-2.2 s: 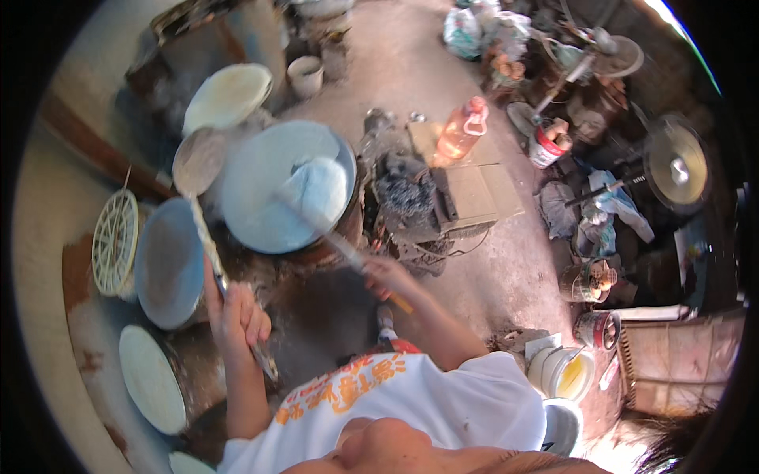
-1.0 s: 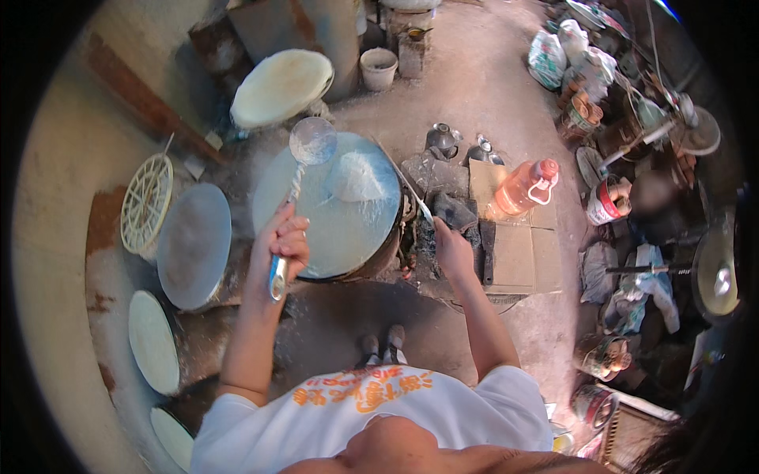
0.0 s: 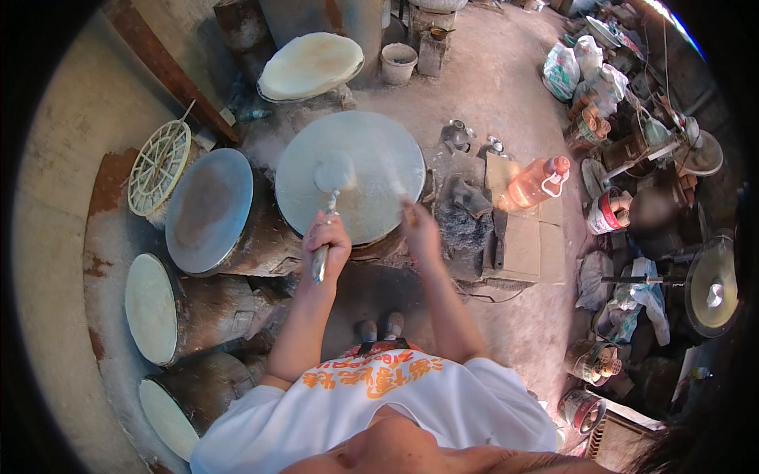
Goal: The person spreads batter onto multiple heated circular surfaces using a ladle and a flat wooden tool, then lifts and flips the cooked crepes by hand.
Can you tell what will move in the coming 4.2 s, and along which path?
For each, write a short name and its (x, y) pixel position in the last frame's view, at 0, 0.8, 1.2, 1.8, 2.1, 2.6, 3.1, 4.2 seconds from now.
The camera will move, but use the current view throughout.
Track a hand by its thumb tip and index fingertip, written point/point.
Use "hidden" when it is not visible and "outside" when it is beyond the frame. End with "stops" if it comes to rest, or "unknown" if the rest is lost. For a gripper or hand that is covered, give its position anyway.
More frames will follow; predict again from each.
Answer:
metal ladle: (331, 211) (206, 202) (204, 188) (174, 210) (159, 221) (170, 247) (183, 262) (182, 285)
flat wooden spreader: (397, 190) (260, 229) (235, 203) (215, 190) (219, 180) (223, 157) (196, 184) (207, 206)
left hand: (322, 211)/(317, 226) (208, 208)/(209, 199) (206, 195)/(209, 179) (180, 227)/(175, 209) (167, 236)/(162, 221) (181, 257)/(170, 246) (201, 286)/(185, 273) (204, 306)/(190, 300)
right hand: (399, 218)/(397, 208) (263, 247)/(261, 229) (245, 242)/(241, 225) (237, 226)/(230, 214) (248, 208)/(239, 200) (256, 167)/(243, 163) (232, 174)/(221, 175) (241, 183)/(230, 185)

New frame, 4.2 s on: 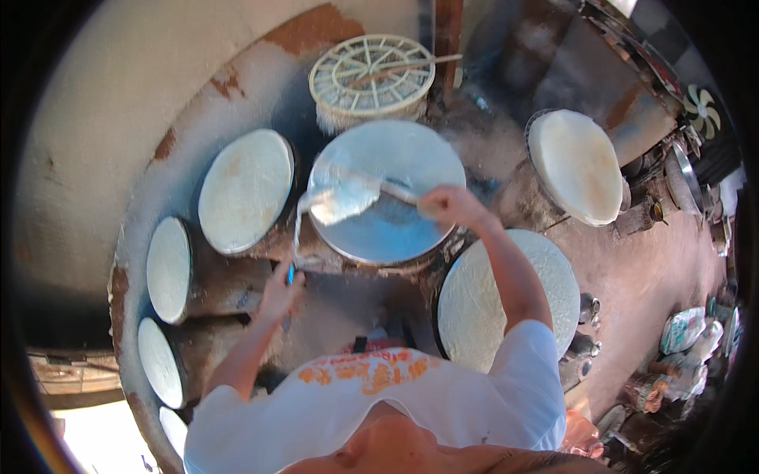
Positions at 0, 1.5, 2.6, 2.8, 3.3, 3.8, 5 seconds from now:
metal ladle: (296, 235) (186, 226) (309, 204) (326, 202) (326, 189) (338, 216) outside
flat wooden spreader: (389, 190) (316, 257) (436, 185) (448, 211) (404, 212) (415, 245) (220, 411)
left hand: (301, 280)/(291, 253) (195, 274)/(192, 239) (306, 256)/(303, 217) (327, 245)/(331, 206) (321, 196)/(333, 179) (345, 216)/(343, 215) outside
right hand: (439, 211)/(428, 199) (318, 281)/(327, 271) (442, 231)/(445, 214) (443, 269)/(446, 254) (433, 266)/(437, 250) (413, 298)/(420, 286) (258, 399)/(247, 394)

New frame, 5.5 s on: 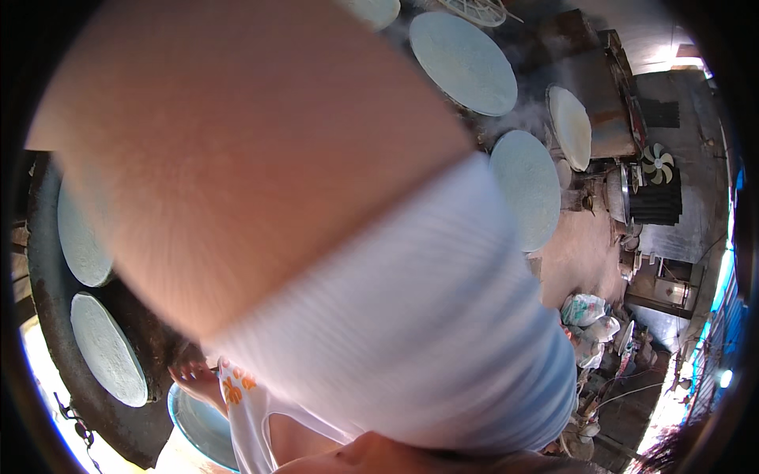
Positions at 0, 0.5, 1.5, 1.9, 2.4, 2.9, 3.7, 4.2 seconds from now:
flat wooden spreader: hidden hidden (251, 66) (349, 48) outside outside outside (649, 109)
large round crepe: (372, 11) (372, 11) (372, 11) (372, 11) (372, 11) outside outside (597, 66)
left hand: (193, 353)/(194, 343) (180, 303)/(176, 292) (172, 54)/(173, 44) (262, 34)/(270, 21) (344, 25)/(346, 24) outside outside (600, 35)/(600, 31)

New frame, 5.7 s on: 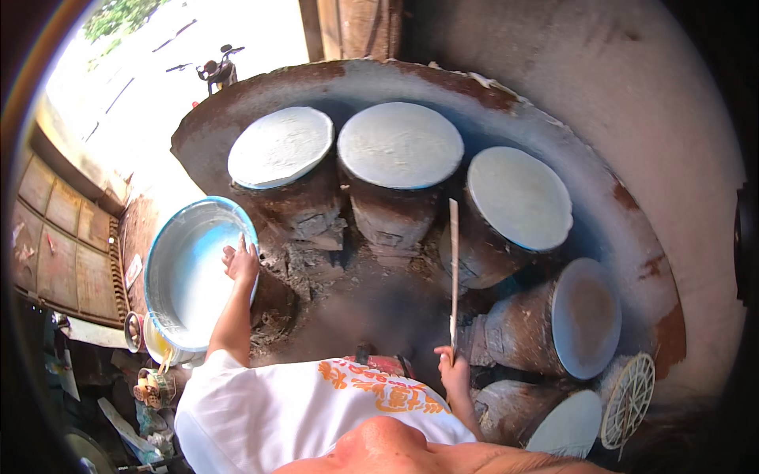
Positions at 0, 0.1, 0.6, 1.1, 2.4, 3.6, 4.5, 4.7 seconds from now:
metal ladle: hidden (210, 290) (235, 288) (243, 264) (211, 171) (597, 335) (596, 278) (584, 266)
flat wooden spreader: (454, 278) (385, 284) (242, 242) (248, 261) (265, 195) (575, 371) (609, 334) (600, 331)
left hand: (257, 251)/(243, 242) (257, 252)/(237, 252) (233, 295)/(227, 288) (248, 260)/(245, 259) (202, 184)/(197, 185) (595, 342)/(602, 335) (581, 280)/(594, 275) (577, 275)/(585, 269)
right hand: (443, 353)/(439, 348) (415, 319)/(413, 309) (254, 242)/(257, 244) (262, 264)/(263, 262) (282, 240)/(276, 233) (530, 379)/(546, 383) (573, 356)/(583, 348) (569, 350)/(580, 343)

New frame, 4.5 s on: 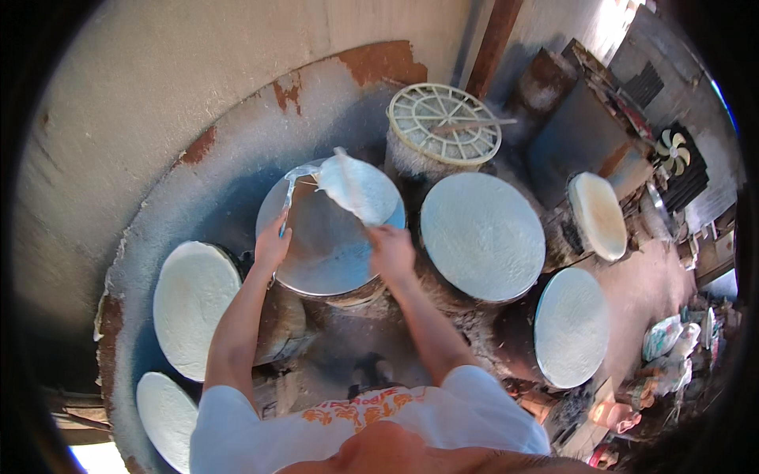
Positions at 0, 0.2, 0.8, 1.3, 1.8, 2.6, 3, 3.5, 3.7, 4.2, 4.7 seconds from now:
metal ladle: (287, 207) (272, 236) (281, 249) (305, 256) (343, 285) (301, 268) (317, 262) (209, 377) (176, 406) (178, 400) (252, 310)
flat wooden spreader: (357, 196) (351, 211) (322, 204) (326, 209) (325, 235) (363, 235) (361, 211) (274, 298) (310, 306) (336, 319) (342, 299)
left hand: (287, 232)/(284, 210) (278, 250)/(273, 231) (284, 269)/(274, 250) (308, 283)/(284, 266) (355, 335)/(335, 312) (296, 317)/(287, 296) (291, 281)/(302, 301) (235, 364)/(207, 330) (222, 390)/(187, 353) (225, 392)/(193, 358) (275, 331)/(246, 295)
right hand: (378, 252)/(370, 236) (370, 257)/(363, 241) (368, 237)/(354, 228) (373, 227)/(358, 222) (385, 232)/(372, 227) (412, 219)/(395, 218) (413, 229)/(399, 223) (294, 312)/(295, 305) (316, 327)/(318, 324) (354, 345)/(353, 329) (391, 313)/(384, 302)

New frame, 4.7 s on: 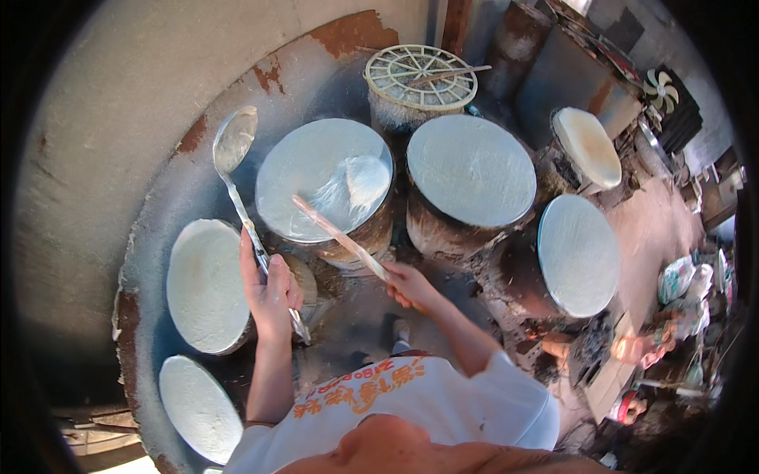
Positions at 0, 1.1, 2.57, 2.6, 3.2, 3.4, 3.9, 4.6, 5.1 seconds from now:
metal ladle: (245, 219) (329, 194) outside outside outside outside outside outside hidden
flat wooden spreader: (346, 243) (408, 197) (371, 266) (360, 286) (254, 457) (264, 467) (235, 433) (177, 468) (131, 360)
large round crepe: outside outside outside outside outside outside outside outside (202, 412)
left hand: (275, 259)/(246, 231) (329, 193)/(325, 189) outside outside outside outside outside outside (247, 456)/(241, 456)
right hand: (395, 251)/(387, 241) (426, 244)/(424, 231) (397, 294)/(392, 280) (398, 313)/(391, 300) (283, 438)/(268, 437) (285, 446)/(270, 448) (265, 416)/(253, 411) (193, 473)/(203, 469) (189, 392)/(190, 384)

